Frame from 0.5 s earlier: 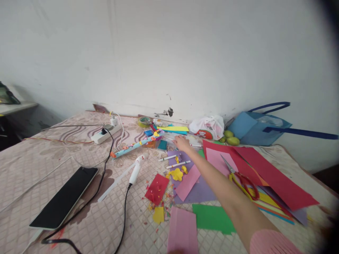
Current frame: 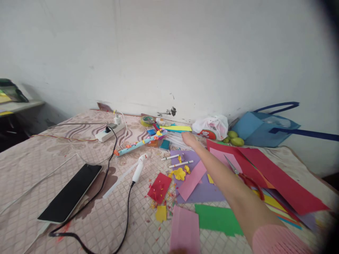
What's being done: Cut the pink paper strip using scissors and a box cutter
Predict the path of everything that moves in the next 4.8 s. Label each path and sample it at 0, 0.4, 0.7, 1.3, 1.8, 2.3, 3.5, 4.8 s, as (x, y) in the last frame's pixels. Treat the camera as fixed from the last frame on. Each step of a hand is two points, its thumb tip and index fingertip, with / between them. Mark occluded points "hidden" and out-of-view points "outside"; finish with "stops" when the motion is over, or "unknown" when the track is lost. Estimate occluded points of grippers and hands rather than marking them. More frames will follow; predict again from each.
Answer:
translucent hot glue stick: hidden (194, 141) (199, 151) (204, 166) (186, 184) (194, 191) (204, 205) (183, 173)
white marker with green band and orange tip: (181, 164) (181, 164) (181, 164) (181, 164) (181, 164) (181, 164) (181, 164) (203, 202)

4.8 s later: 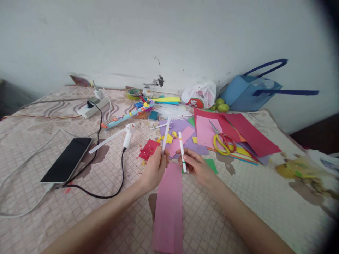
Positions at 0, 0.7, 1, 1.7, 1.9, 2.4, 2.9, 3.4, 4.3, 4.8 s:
translucent hot glue stick: (166, 134) (189, 158) (177, 149) (178, 148) (172, 145) (172, 147) (159, 129) (158, 147) (177, 148) (182, 154)
white marker with green band and orange tip: (182, 152) (182, 162) (220, 148) (192, 168) (198, 164) (188, 161) (193, 164) (192, 187) stops
small white marker cap: hidden hidden hidden hidden (173, 162) (174, 164) (164, 159) hidden hidden hidden
left hand: (166, 155)/(169, 158) (178, 168)/(171, 173) (173, 161)/(170, 174) (177, 163)/(168, 174) (174, 163)/(173, 169) (173, 165)/(175, 170) (162, 150)/(169, 153) (171, 162)/(173, 162) (175, 164)/(178, 163) (177, 166)/(178, 167)
right hand: (182, 155)/(178, 154) (184, 158)/(182, 169) (208, 142)/(203, 145) (177, 166)/(178, 162) (188, 155)/(184, 153) (181, 159)/(184, 154) (186, 157)/(185, 156) (184, 184)/(179, 183) stops

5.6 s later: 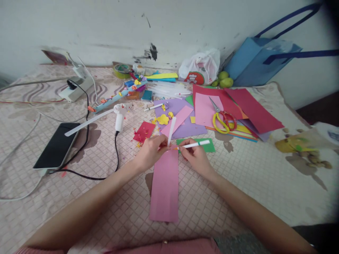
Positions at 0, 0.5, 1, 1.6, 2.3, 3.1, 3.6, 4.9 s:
white marker with green band and orange tip: (194, 145) (188, 143) (187, 143) (186, 143) (186, 148) (188, 150) (187, 127) (181, 161)
right hand: (179, 148)/(180, 148) (176, 146)/(176, 147) (175, 147)/(175, 148) (175, 147)/(175, 149) (176, 152)/(174, 153) (176, 152)/(175, 153) (176, 133)/(178, 136) (172, 158)/(168, 158)

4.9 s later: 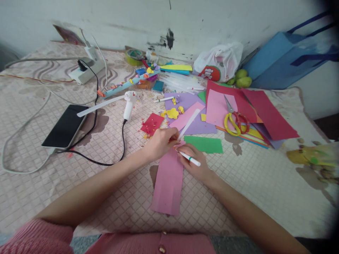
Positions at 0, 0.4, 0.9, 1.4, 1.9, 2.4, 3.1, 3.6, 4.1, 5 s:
white marker with green band and orange tip: (188, 157) (187, 158) (201, 149) (198, 125) (196, 120) (186, 122) (182, 122) (179, 121) (177, 121) (181, 122)
right hand: (179, 154)/(175, 153) (179, 154)/(175, 153) (188, 148)/(186, 147) (185, 130)/(187, 132) (184, 130)/(184, 132) (178, 132)/(179, 133) (174, 134)/(176, 135) (173, 135)/(173, 135) (172, 136)/(173, 136) (175, 135)/(175, 137)

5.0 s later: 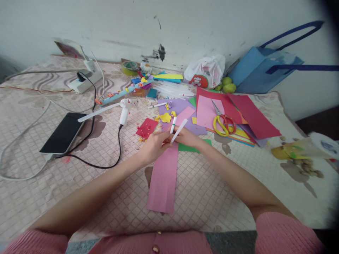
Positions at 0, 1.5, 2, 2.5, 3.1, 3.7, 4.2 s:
translucent hot glue stick: (179, 131) (177, 129) (179, 126) (181, 126) (180, 126) (177, 126) (170, 126)
white marker with green band and orange tip: (173, 126) (194, 140) (184, 160) (180, 160) (179, 160) (190, 158) (189, 160)
right hand: (168, 137)/(168, 139) (185, 142)/(184, 144) (175, 156)/(171, 154) (172, 156)/(168, 154) (172, 155)/(168, 155) (179, 155)/(177, 154) (177, 156)/(175, 156)

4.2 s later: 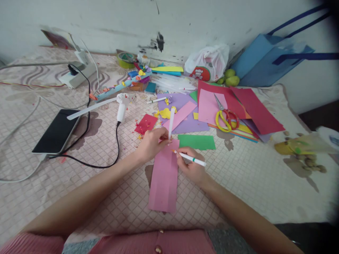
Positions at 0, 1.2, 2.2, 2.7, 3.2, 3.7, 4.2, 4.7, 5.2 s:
translucent hot glue stick: (171, 123) (165, 131) (167, 130) (172, 135) (174, 138) (171, 137) (171, 141) (180, 140) (179, 141)
white marker with green band and orange tip: (191, 158) (189, 156) (189, 156) (189, 157) (194, 153) (191, 144) (189, 141) (189, 139) (189, 136)
left hand: (169, 141)/(168, 141) (166, 149)/(168, 148) (167, 149)/(169, 148) (167, 150)/(170, 149) stops
right hand: (178, 154)/(176, 154) (177, 154)/(176, 154) (177, 154)/(176, 154) (177, 154)/(176, 154) (180, 153)/(178, 154) (178, 149)/(178, 150) (177, 147)/(177, 147) stops

